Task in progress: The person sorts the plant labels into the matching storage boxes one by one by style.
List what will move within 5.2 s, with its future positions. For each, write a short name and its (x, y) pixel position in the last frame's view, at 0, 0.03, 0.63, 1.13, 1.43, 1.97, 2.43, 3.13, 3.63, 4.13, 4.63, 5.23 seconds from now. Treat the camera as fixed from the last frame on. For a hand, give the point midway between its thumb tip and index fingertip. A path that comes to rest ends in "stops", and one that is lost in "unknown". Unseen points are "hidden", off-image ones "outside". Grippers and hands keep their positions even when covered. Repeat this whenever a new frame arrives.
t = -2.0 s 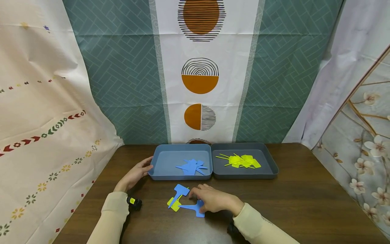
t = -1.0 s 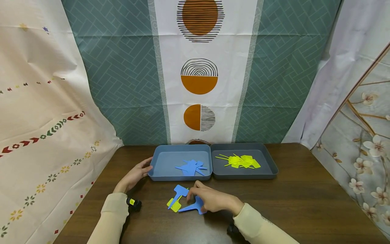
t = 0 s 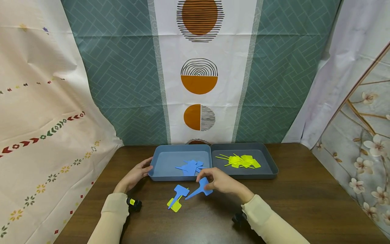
blue T-shaped plant label: (202, 188) (202, 188) (203, 182) (199, 167) (197, 155) (195, 152) (189, 151) hidden hidden hidden hidden hidden
right hand: (198, 186) (199, 186) (199, 179) (197, 164) (195, 151) (191, 148) (187, 146) (187, 147) (188, 151) (191, 155) (191, 160) (189, 164)

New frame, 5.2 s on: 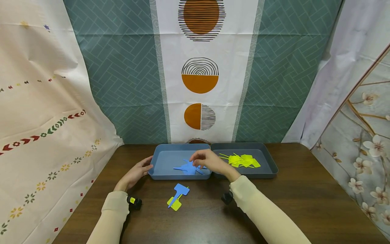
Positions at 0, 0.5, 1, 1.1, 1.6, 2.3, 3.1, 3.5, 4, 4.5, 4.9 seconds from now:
right hand: (189, 163) (186, 168) (180, 179) (180, 180) (178, 188) (177, 195) (180, 199) (178, 199) (179, 196) (180, 198) (183, 193)

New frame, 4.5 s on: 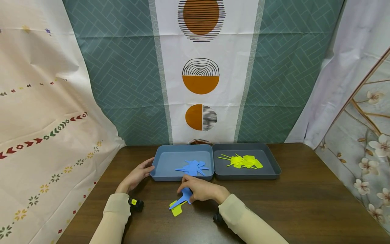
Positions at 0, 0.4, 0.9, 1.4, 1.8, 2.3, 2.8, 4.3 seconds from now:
blue T-shaped plant label: (185, 197) (188, 195) (191, 189) (200, 175) (200, 167) (198, 153) (194, 152) hidden
right hand: (181, 199) (184, 194) (187, 185) (197, 173) (198, 163) (194, 151) (190, 149) (185, 162)

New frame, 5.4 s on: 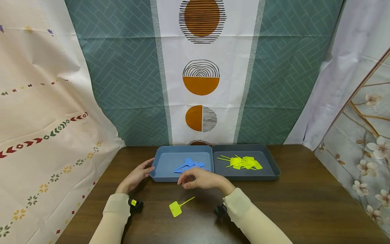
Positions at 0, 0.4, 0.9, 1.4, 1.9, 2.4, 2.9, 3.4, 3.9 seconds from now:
yellow-green plant label: (177, 207) (177, 207) (177, 207) (175, 209) (176, 209) (177, 208) (178, 205) (183, 195) (194, 182)
right hand: (179, 187) (176, 199) (173, 203) (171, 209) (172, 213) (171, 212) (172, 204) (177, 193) (188, 180)

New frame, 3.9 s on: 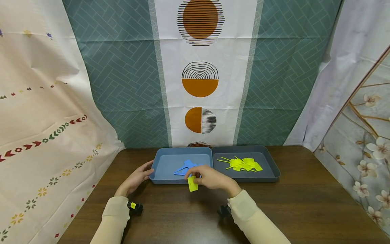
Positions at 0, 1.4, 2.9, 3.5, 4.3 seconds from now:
yellow-green plant label: (193, 184) (221, 159) (238, 149) hidden hidden
right hand: (188, 182) (218, 156) (235, 146) (235, 147) unknown

